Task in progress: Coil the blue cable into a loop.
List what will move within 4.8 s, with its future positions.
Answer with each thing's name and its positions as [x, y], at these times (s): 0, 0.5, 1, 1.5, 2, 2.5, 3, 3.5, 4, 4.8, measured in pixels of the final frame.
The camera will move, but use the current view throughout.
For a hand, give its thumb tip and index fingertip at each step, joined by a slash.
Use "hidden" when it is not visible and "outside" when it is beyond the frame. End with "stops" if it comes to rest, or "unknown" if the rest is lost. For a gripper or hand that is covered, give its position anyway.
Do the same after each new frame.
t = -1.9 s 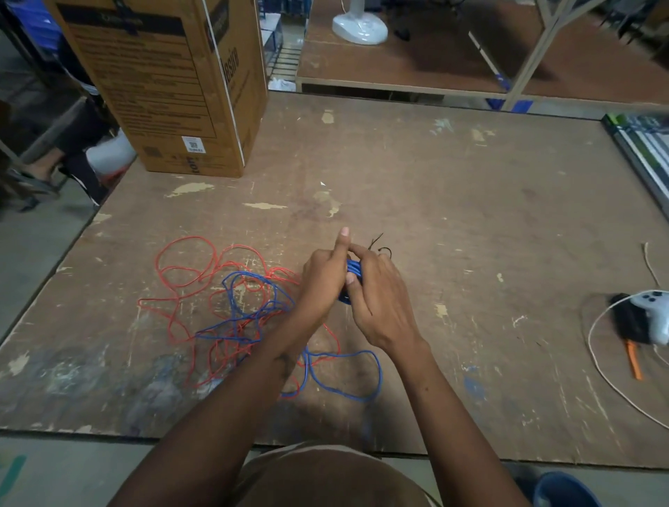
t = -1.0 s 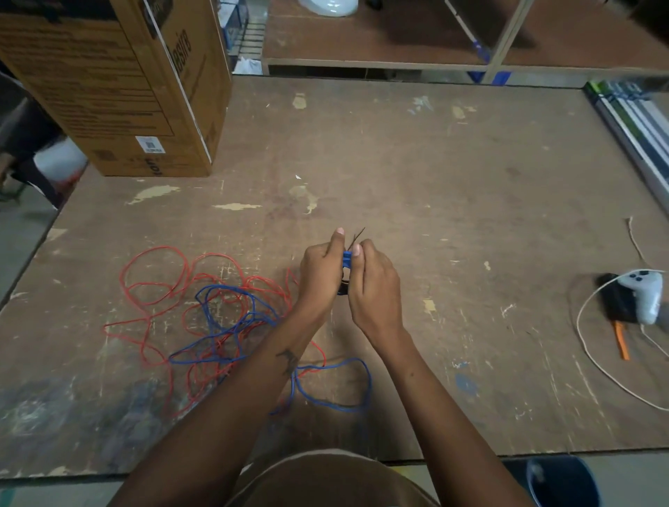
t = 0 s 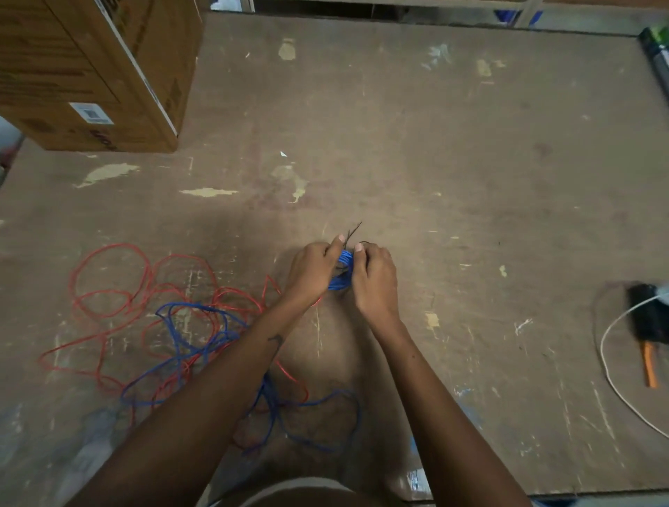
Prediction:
small coiled blue cable: [342, 271] [337, 269] [333, 264] [335, 276] [330, 314] [333, 320] [330, 319] [324, 332] [318, 339] [311, 342]
black zip tie: hidden [352, 284] [351, 283] [356, 261] [340, 301] [347, 304] [346, 285] [345, 300] [334, 314] [330, 319]
left hand: [343, 231]/[338, 262] [330, 233]/[323, 265] [324, 228]/[320, 262] [325, 239]/[320, 268] [319, 277]/[312, 276] [321, 292]/[338, 295] [322, 281]/[338, 286] [329, 297]/[337, 296] [323, 306]/[331, 301] [321, 307]/[324, 306]
right hand: [362, 246]/[354, 258] [375, 279]/[363, 269] [370, 279]/[363, 272] [352, 277]/[352, 270] [348, 302]/[347, 297] [346, 321]/[341, 312] [348, 308]/[344, 304] [348, 314]/[349, 299] [342, 323]/[337, 330] [336, 327]/[336, 344]

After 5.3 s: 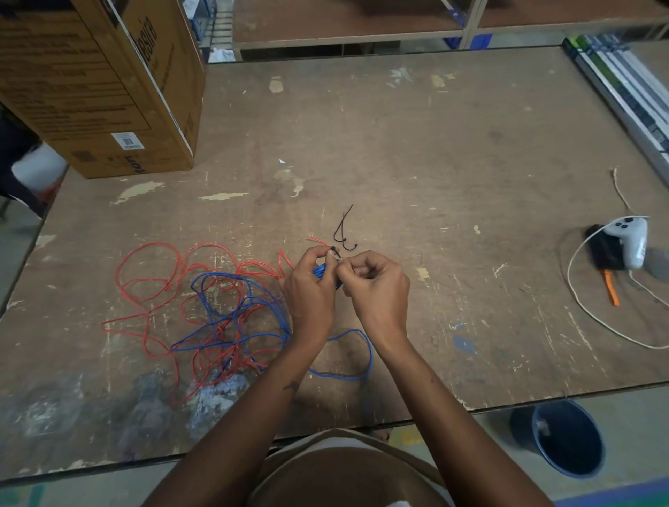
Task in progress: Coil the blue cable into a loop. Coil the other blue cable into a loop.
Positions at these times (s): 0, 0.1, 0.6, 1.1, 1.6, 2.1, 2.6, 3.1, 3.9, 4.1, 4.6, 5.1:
small coiled blue cable: [323, 272] [323, 272] [328, 276] [340, 284] [344, 298] [328, 287] [341, 271] [327, 198] [316, 187] stops
black zip tie: [336, 253] [336, 254] [341, 257] [346, 265] [342, 257] [323, 231] [340, 211] [330, 192] [318, 172] stops
left hand: [328, 249]/[329, 250] [328, 250]/[330, 252] [335, 253]/[337, 253] [338, 258]/[343, 256] [334, 268]/[334, 287] [325, 266]/[322, 276] [341, 253]/[338, 258] [332, 214]/[334, 206] [319, 198]/[312, 182] [318, 193]/[308, 173] [289, 229]/[287, 221] [230, 302]/[223, 286]
right hand: [341, 259]/[341, 269] [342, 261]/[342, 270] [345, 250]/[340, 258] [344, 246]/[345, 251] [344, 223]/[346, 228] [322, 242]/[316, 244] [338, 221]/[335, 226] [338, 196]/[339, 189] [333, 190]/[330, 185] [331, 196]/[330, 182] [333, 250]/[323, 237] [272, 307]/[265, 294]

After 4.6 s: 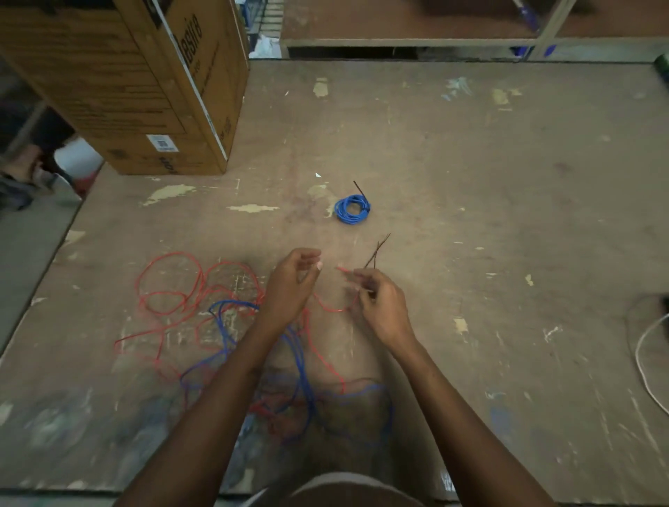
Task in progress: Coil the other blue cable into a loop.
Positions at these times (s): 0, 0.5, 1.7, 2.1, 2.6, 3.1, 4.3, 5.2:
long blue cable: [293, 355] [293, 355] [260, 355] [277, 346] [327, 346] [365, 358] [423, 387] [411, 381]
left hand: [318, 262]/[317, 252] [247, 338]/[241, 322] [224, 313]/[213, 316] [234, 292]/[244, 293] [292, 281]/[306, 294] [336, 264]/[352, 296] [371, 349]/[360, 354] [344, 317]/[347, 331]
right hand: [364, 289]/[354, 272] [290, 349]/[284, 333] [285, 313]/[279, 315] [308, 301]/[303, 311] [376, 295]/[369, 298] [390, 303]/[371, 312] [480, 275]/[456, 268] [412, 284]/[402, 296]

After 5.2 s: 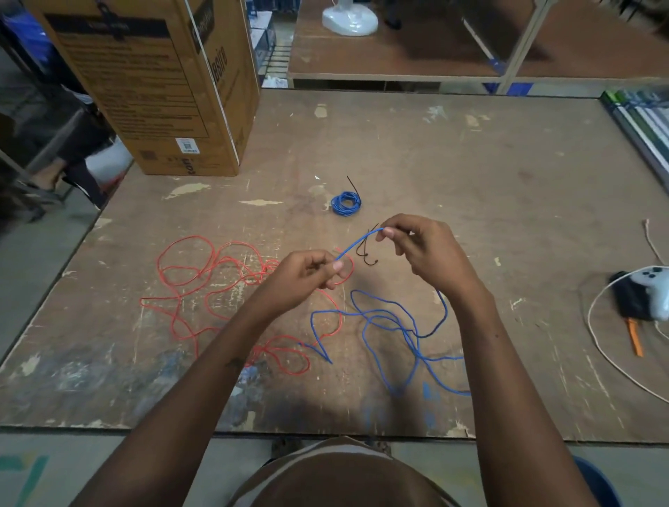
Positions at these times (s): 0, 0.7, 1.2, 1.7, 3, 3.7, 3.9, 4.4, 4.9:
long blue cable: [392, 319] [382, 310] [385, 325] [394, 338] [395, 301] [369, 297] [399, 282] [420, 303] [393, 280]
left hand: [338, 260]/[340, 273] [323, 249]/[335, 259] [367, 209]/[393, 215] [389, 230]/[394, 215] [381, 224]/[398, 250] [401, 209]/[405, 189] [385, 240]/[383, 248] [396, 305]/[383, 336] [390, 293]/[398, 314]
right hand: [389, 228]/[382, 239] [396, 212]/[381, 203] [366, 251]/[358, 243] [377, 275]/[375, 279] [390, 225]/[382, 241] [355, 314]/[352, 305] [397, 291]/[386, 297] [437, 240]/[425, 251] [431, 230]/[434, 228]

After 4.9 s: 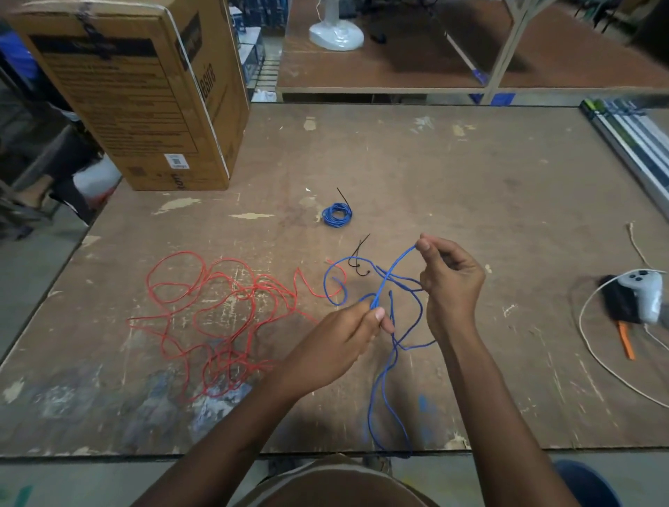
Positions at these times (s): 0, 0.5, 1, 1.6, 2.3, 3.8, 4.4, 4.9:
long blue cable: [385, 293] [383, 306] [376, 294] [378, 292] [378, 291] [359, 263] [380, 293] [370, 234]
left hand: [382, 307]/[391, 328] [384, 309]/[404, 336] [376, 306]/[397, 323] [378, 299]/[397, 314] [375, 300]/[392, 314] [362, 265]/[357, 267] [375, 295]/[379, 329] [375, 234]/[396, 223]
right hand: [421, 241]/[423, 239] [376, 263]/[382, 268] [392, 275]/[369, 271] [379, 282]/[376, 279] [408, 252]/[398, 240] [377, 313]/[372, 319] [389, 273]/[383, 289] [353, 313]/[353, 307]

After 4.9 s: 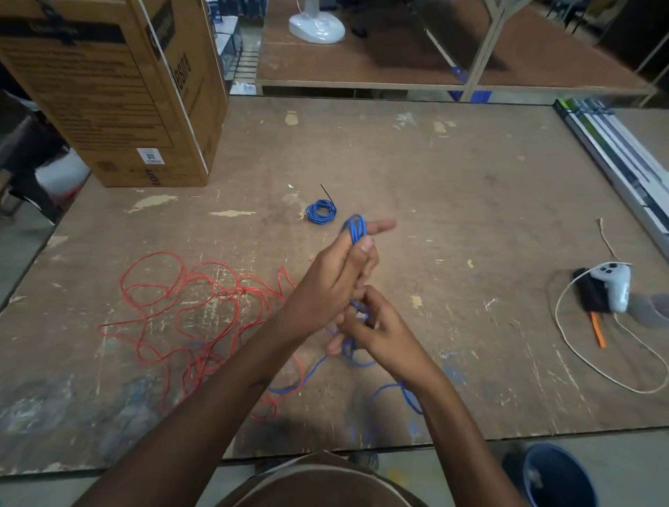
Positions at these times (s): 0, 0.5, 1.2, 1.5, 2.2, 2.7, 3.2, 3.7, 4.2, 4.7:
long blue cable: [356, 232] [333, 257] [362, 290] [366, 241] [333, 245] [352, 289] [346, 251] [342, 229] [365, 274] [369, 254]
left hand: [362, 232]/[383, 221] [341, 261]/[334, 275] [362, 298]/[350, 327] [354, 235]/[371, 270] [345, 253]/[354, 255] [357, 290]/[349, 325] [336, 230]/[348, 271] [356, 233]/[370, 237] [369, 268]/[371, 302] [369, 245]/[395, 266]
right hand: [340, 313]/[340, 307] [378, 289]/[365, 307] [378, 241]/[379, 255] [372, 270]/[356, 278] [363, 301]/[347, 296] [387, 232]/[384, 236] [340, 294]/[328, 299] [337, 311]/[321, 302] [408, 246]/[407, 253] [364, 289]/[345, 292]

